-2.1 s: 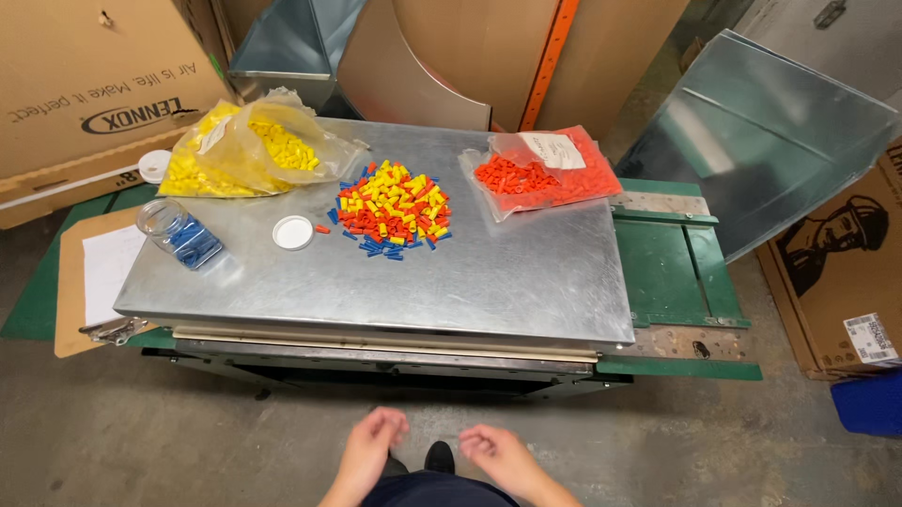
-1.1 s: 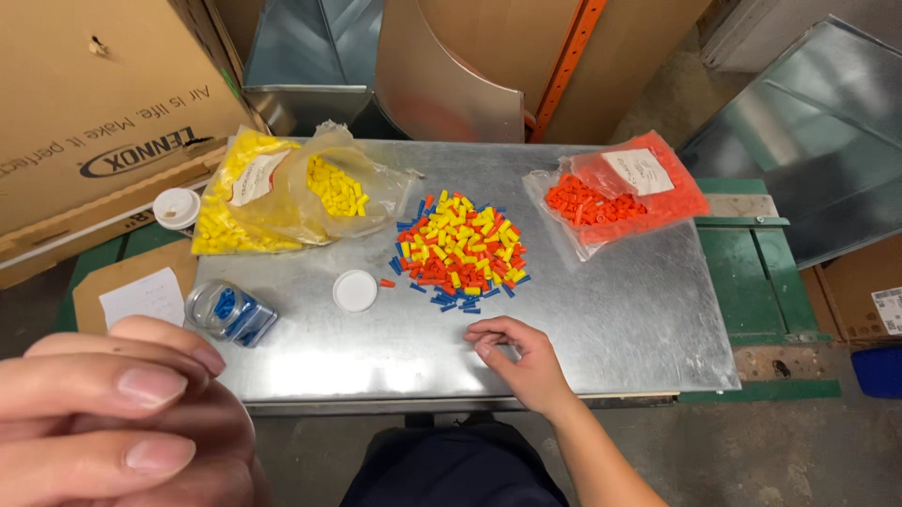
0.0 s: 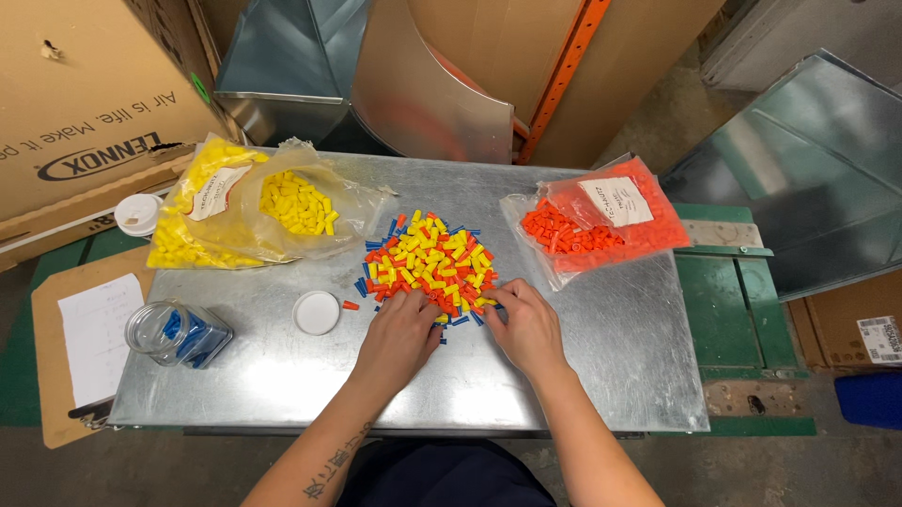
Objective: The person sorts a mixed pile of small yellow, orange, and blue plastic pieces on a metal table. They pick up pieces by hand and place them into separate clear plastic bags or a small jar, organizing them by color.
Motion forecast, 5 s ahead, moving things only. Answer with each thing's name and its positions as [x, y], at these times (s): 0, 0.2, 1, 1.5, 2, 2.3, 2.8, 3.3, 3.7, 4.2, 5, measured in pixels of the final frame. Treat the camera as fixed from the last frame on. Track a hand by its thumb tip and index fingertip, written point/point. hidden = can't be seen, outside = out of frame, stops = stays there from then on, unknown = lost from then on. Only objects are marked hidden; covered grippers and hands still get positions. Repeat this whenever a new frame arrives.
yellow plastic wire connector: [483, 300] [483, 301] [484, 308] [490, 320] [493, 322] [485, 320] [401, 262] [303, 226] hidden hidden hidden
yellow plastic wire connector: hidden hidden [439, 320] [439, 316] [424, 295] hidden hidden hidden hidden hidden hidden
left hand: [435, 329]/[437, 316] [435, 328]/[437, 315] [431, 326]/[432, 317] [430, 323]/[435, 309] [423, 308]/[423, 296] [315, 217]/[309, 209] [324, 236]/[320, 227] [320, 335]/[314, 332] [367, 300]/[361, 290] [387, 284]/[371, 279] [329, 221]/[322, 210]
right hand: [489, 310]/[486, 299] [485, 309]/[483, 298] [485, 317]/[486, 307] [490, 326]/[493, 317] [495, 328]/[496, 320] [487, 325]/[489, 317] [404, 270]/[403, 258] [306, 231]/[302, 226] [398, 229]/[392, 217] [521, 322]/[515, 314] [515, 322]/[511, 312]

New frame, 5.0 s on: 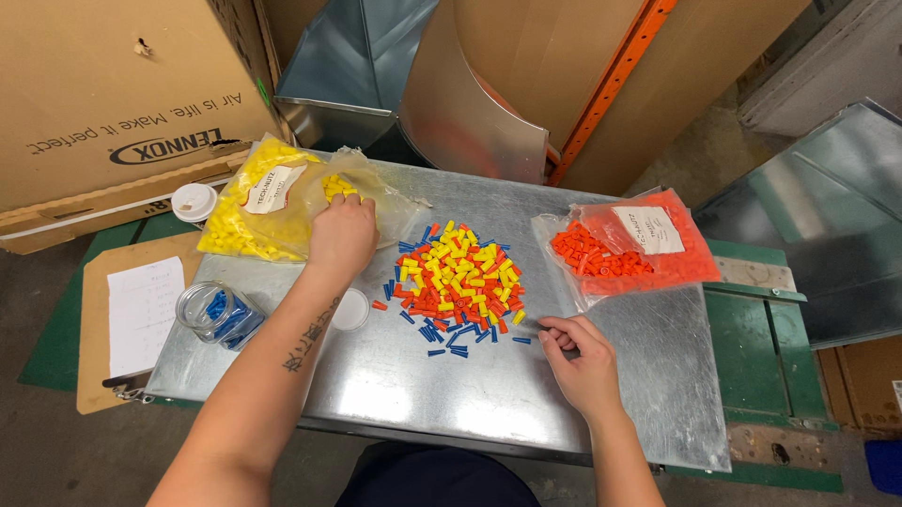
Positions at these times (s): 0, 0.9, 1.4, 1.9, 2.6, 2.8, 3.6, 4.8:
yellow plastic wire connector: hidden hidden hidden hidden hidden hidden [501, 262] [422, 223]
left hand: [371, 222]/[366, 212] [401, 250]/[400, 243] [363, 217]/[369, 198] [402, 267]/[390, 271] [377, 218]/[363, 216] [354, 215]/[356, 218] [467, 272]/[466, 260] [413, 285]/[410, 281]
right hand: [543, 335]/[540, 326] [536, 335]/[531, 323] [545, 339]/[541, 328] [545, 336]/[540, 325] [538, 341]/[533, 329] [531, 343]/[528, 333] [496, 271]/[495, 259] [417, 236]/[430, 225]

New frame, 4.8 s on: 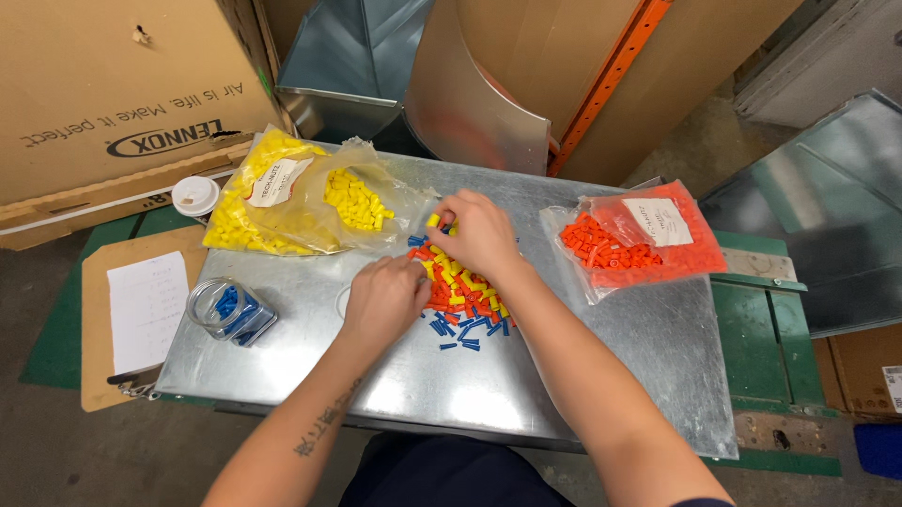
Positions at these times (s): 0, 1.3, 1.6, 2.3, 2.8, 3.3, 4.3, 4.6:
yellow plastic wire connector: hidden [527, 270] [523, 266] [515, 258] [487, 235] [380, 214] hidden hidden
left hand: [423, 284]/[420, 279] [419, 267]/[419, 252] [372, 218]/[371, 198] [431, 260]/[441, 241] [407, 242]/[419, 228] [340, 225]/[349, 227] [447, 285]/[449, 270] [450, 305]/[448, 290]
right hand: [428, 234]/[440, 222] [518, 278]/[518, 265] [509, 262]/[512, 255] [506, 263]/[500, 243] [486, 251]/[490, 231] [381, 230]/[385, 212] [459, 230]/[454, 212] [495, 303]/[491, 290]

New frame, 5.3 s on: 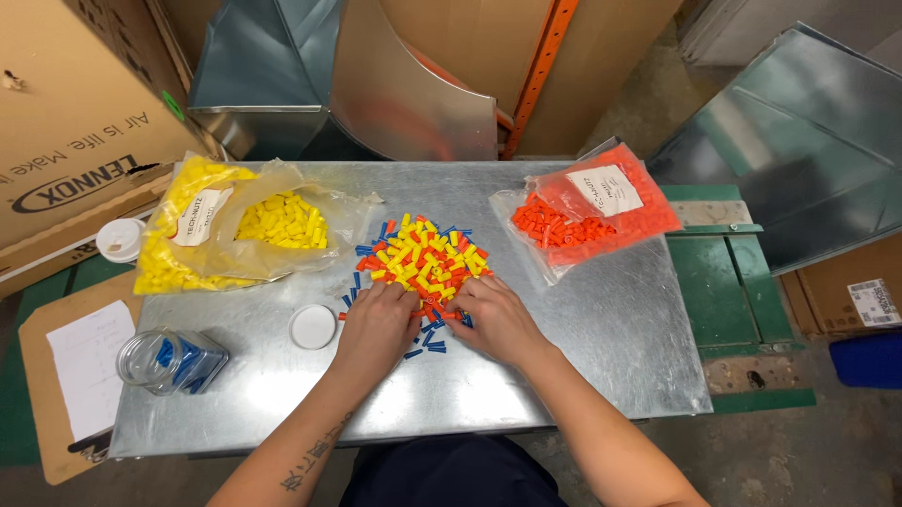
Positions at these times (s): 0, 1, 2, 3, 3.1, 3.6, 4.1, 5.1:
orange plastic wire connector: [451, 315] [557, 245] hidden hidden hidden hidden hidden hidden
orange plastic wire connector: hidden hidden hidden [490, 279] [518, 263] hidden hidden hidden
left hand: [414, 318]/[415, 304] [420, 321]/[418, 311] [515, 250]/[508, 250] [460, 309]/[467, 298] [461, 310]/[467, 299] [455, 307]/[457, 300] [532, 238]/[526, 232] [411, 363]/[416, 356]
right hand: [453, 321]/[451, 312] [560, 261]/[567, 243] [545, 330]/[542, 323] [491, 289]/[501, 283] [511, 271]/[523, 260] [544, 261]/[538, 252] [531, 317]/[528, 309] [496, 318]/[495, 308]

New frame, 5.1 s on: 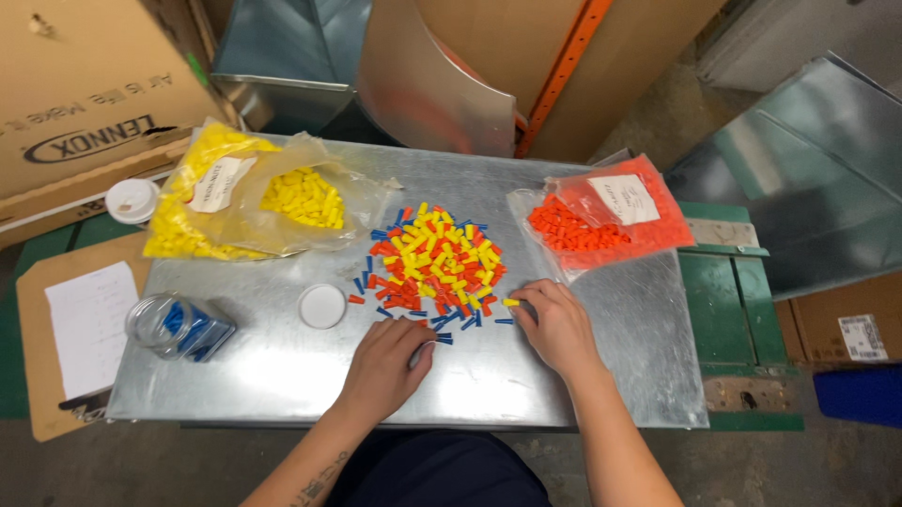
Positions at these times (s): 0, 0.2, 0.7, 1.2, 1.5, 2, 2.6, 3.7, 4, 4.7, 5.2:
yellow plastic wire connector: [510, 301] [491, 289] [330, 211] hidden hidden hidden hidden hidden hidden hidden hidden
yellow plastic wire connector: hidden hidden hidden hidden [428, 255] [423, 257] [321, 201] hidden hidden hidden hidden
yellow plastic wire connector: hidden hidden hidden hidden hidden hidden hidden hidden hidden [490, 256] [504, 284]
left hand: [430, 347]/[436, 340] [386, 337]/[389, 326] [384, 302]/[383, 286] [405, 276]/[408, 263] [397, 260]/[396, 250] [338, 197]/[339, 197] [385, 263]/[380, 255] [325, 195]/[326, 189] [413, 230]/[418, 215] [431, 249]/[434, 228] [384, 210]/[380, 197]
right hand: [515, 312]/[514, 302] [493, 297]/[493, 286] [337, 219]/[336, 213] [451, 242]/[446, 227] [437, 265]/[429, 250] [423, 265]/[419, 250] [324, 209]/[324, 201] [460, 253]/[456, 237] [461, 257]/[461, 249] [491, 267]/[491, 252] [502, 292]/[502, 277]

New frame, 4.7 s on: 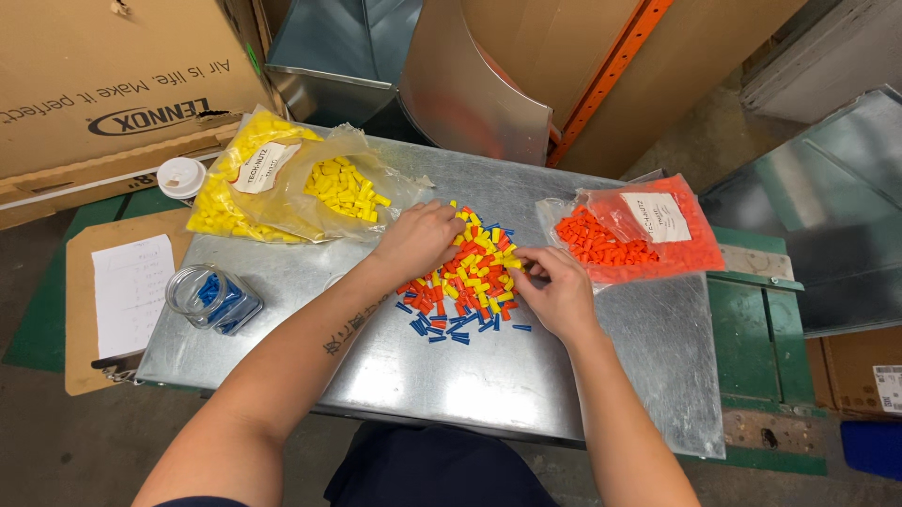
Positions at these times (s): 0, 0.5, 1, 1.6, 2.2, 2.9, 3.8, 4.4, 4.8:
yellow plastic wire connector: [513, 262] [524, 291] [484, 273] [355, 193] hidden hidden hidden hidden hidden
yellow plastic wire connector: hidden hidden hidden hidden hidden [479, 240] [363, 206] hidden hidden
left hand: [455, 250]/[460, 230] [413, 207]/[411, 195] [340, 193]/[345, 195] [391, 309]/[393, 296] [414, 249]/[424, 232] [419, 240]/[423, 221] [391, 279]/[389, 270] [379, 280]/[377, 265] [382, 284]/[376, 271]
right hand: [513, 273]/[515, 259] [522, 299]/[523, 284] [486, 280]/[485, 267] [351, 204]/[344, 194] [488, 233]/[480, 221] [476, 249]/[478, 236] [356, 212]/[362, 205] [410, 246]/[408, 241] [445, 345]/[443, 336]

